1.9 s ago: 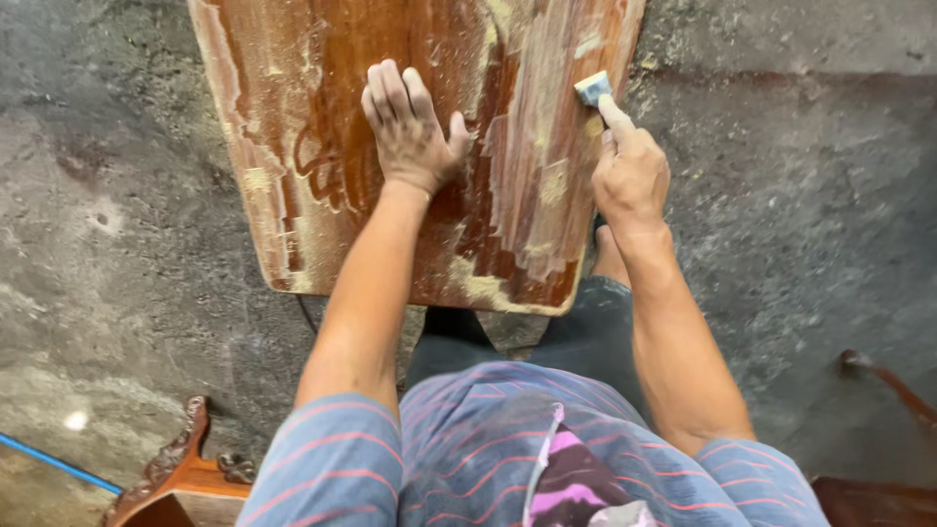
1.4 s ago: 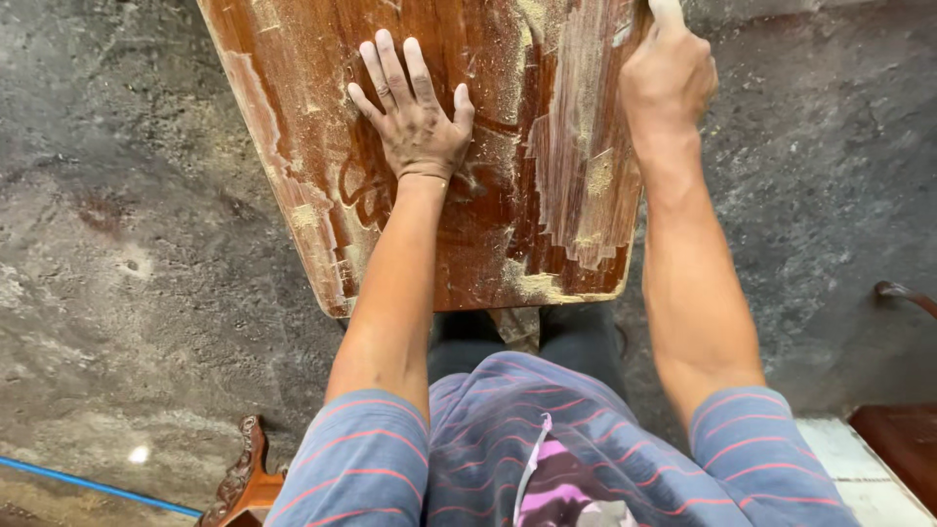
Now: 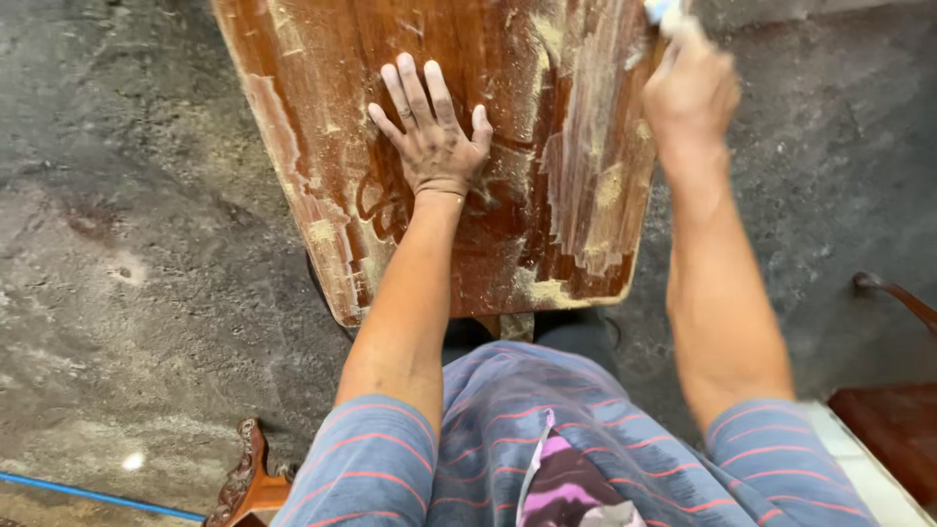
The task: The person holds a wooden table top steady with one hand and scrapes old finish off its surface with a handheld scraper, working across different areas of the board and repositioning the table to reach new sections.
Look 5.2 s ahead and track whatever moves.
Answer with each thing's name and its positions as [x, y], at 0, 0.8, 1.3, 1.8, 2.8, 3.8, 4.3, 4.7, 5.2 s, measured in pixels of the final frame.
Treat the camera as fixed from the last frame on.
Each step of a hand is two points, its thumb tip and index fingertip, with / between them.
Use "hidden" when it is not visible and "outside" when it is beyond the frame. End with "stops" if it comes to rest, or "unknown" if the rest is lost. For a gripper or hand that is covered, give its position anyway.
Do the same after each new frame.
handheld scraper with green handle: [668, 19] [669, 25] [670, 29] hidden hidden outside stops
right hand: [670, 61]/[663, 46] [692, 41]/[687, 30] [682, 32]/[685, 26] [690, 21]/[691, 16] [686, 25]/[684, 10] [700, 3]/outside outside outside [710, 2]/outside

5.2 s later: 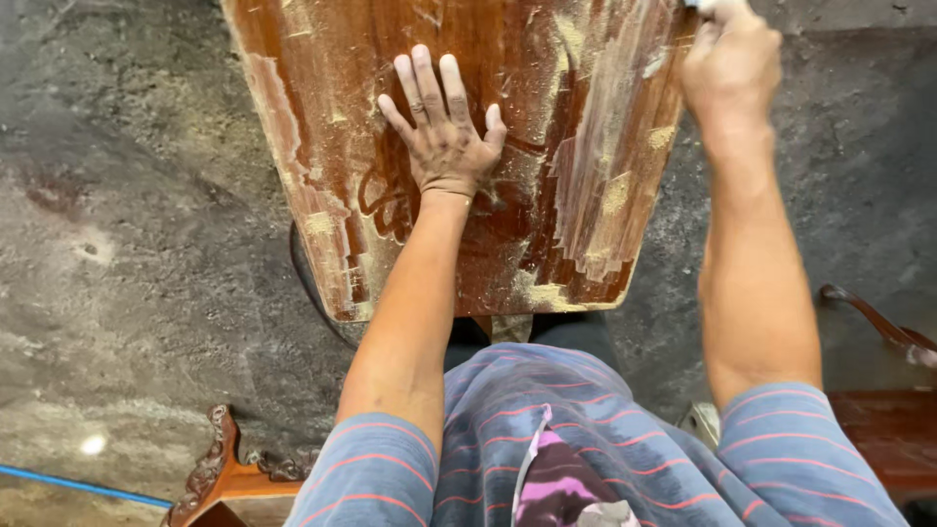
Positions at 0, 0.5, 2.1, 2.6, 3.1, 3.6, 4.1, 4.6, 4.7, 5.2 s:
handheld scraper with green handle: [700, 6] [691, 5] hidden [669, 127] [622, 284] [627, 289] [647, 274] [544, 271] stops
square wooden table top: [468, 102] [467, 105] [465, 125] [476, 180] [485, 229] [485, 229] [485, 229] [485, 229] [483, 213] [471, 229]
right hand: [720, 21]/[706, 8] [708, 33]/[699, 25] [689, 66]/[684, 59] [675, 176]/[672, 165] [625, 302]/[624, 287] [634, 306]/[636, 282] [643, 296]/[647, 271] [550, 284]/[545, 263] stops

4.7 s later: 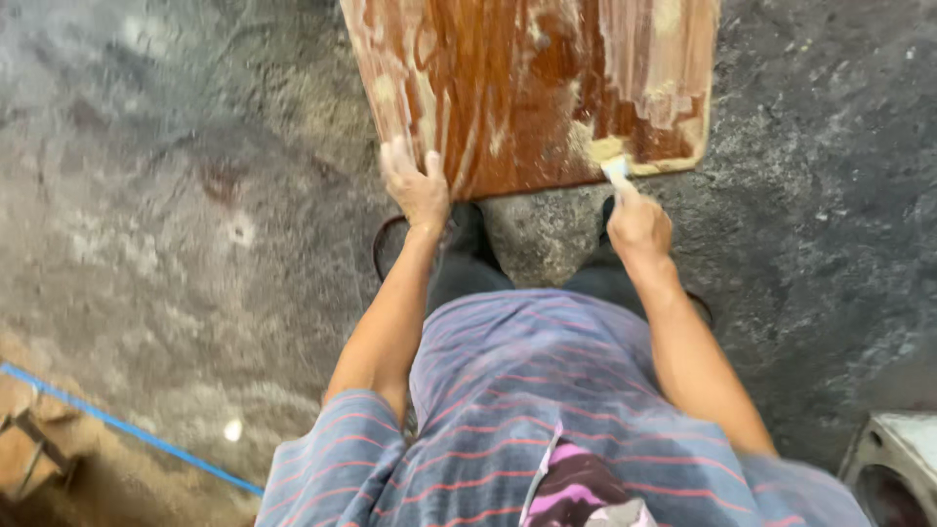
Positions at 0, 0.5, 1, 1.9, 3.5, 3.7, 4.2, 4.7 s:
handheld scraper with green handle: [618, 174] [614, 158] [617, 166] [587, 111] [631, 94] [676, 41] outside outside
square wooden table top: [534, 62] [526, 88] [523, 81] [519, 77] [517, 24] [510, 12] [535, 18] [557, 23]
left hand: [428, 147]/[390, 132] [389, 66]/[383, 105] [384, 59]/[377, 102] [390, 63]/[384, 104] [403, 68]/[385, 105] [392, 65]/[375, 100] unknown
right hand: [620, 178]/[615, 157] [618, 161]/[611, 145] [622, 160]/[621, 152] [595, 120]/[592, 102] [608, 114]/[625, 102] [637, 57]/[658, 51] outside outside

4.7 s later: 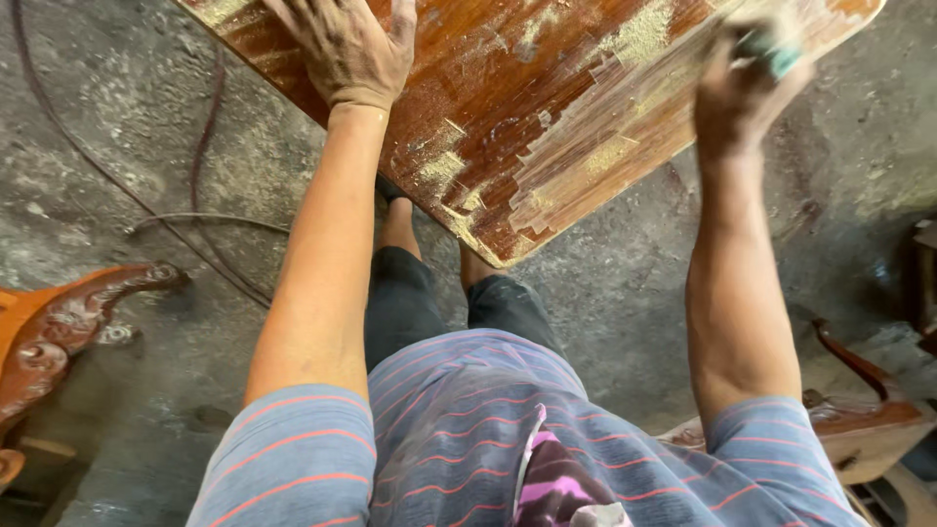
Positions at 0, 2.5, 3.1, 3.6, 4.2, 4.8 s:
handheld scraper with green handle: [764, 51] [738, 73] [665, 123] [839, 3] [642, 110] [645, 122]
right hand: [744, 23]/[745, 33] [699, 41]/[705, 45] [652, 78]/[661, 78] [686, 59]/[671, 66] [625, 72]/[618, 75] [657, 59]/[652, 67]

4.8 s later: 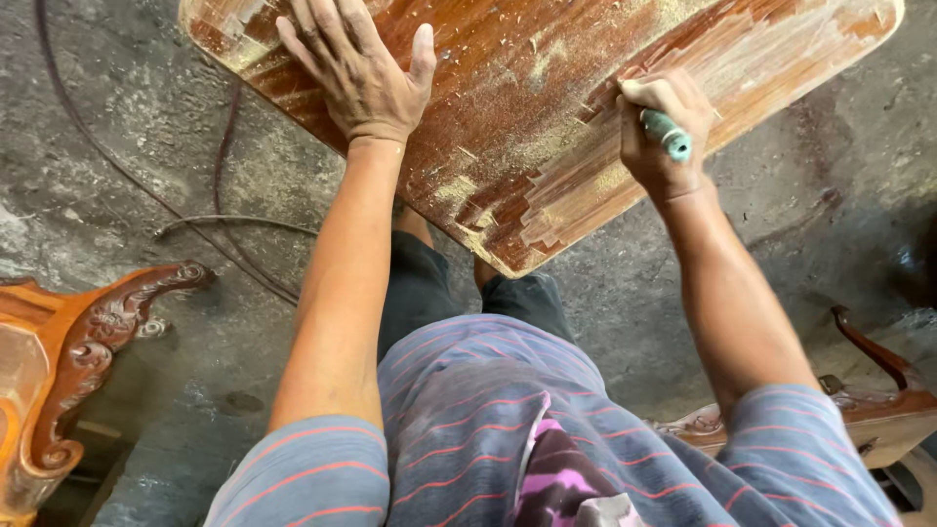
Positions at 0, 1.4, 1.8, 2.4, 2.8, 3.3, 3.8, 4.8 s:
handheld scraper with green handle: [660, 129] [683, 106] [644, 99] [624, 240] [670, 235] [894, 27] outside outside
square wooden table top: [534, 70] [548, 55] outside outside outside [542, 33] [551, 56] [566, 59]
left hand: [422, 25]/outside [425, 25]/outside [428, 7]/outside [424, 18]/outside [479, 120]/[444, 97] [510, 118]/[449, 111] [515, 127]/[451, 117] [518, 127]/[451, 115]
right hand: [673, 65]/[668, 74] [684, 51]/[679, 50] [641, 75]/[633, 79] [594, 217]/[604, 216] [636, 214]/[647, 209] [792, 30]/[809, 26] outside outside

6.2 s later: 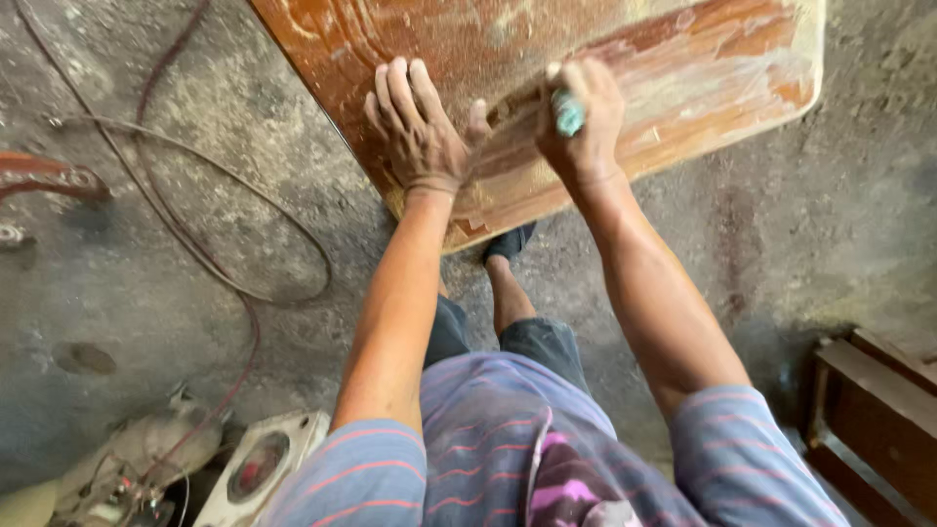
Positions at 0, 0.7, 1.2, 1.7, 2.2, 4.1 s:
handheld scraper with green handle: [565, 108] [693, 51] [801, 26] [712, 56] [767, 43] hidden
right hand: [614, 52]/[606, 66] [692, 20]/[666, 40] [717, 22]/[748, 11] [678, 35]/[701, 41] [690, 29]/[701, 36] unknown

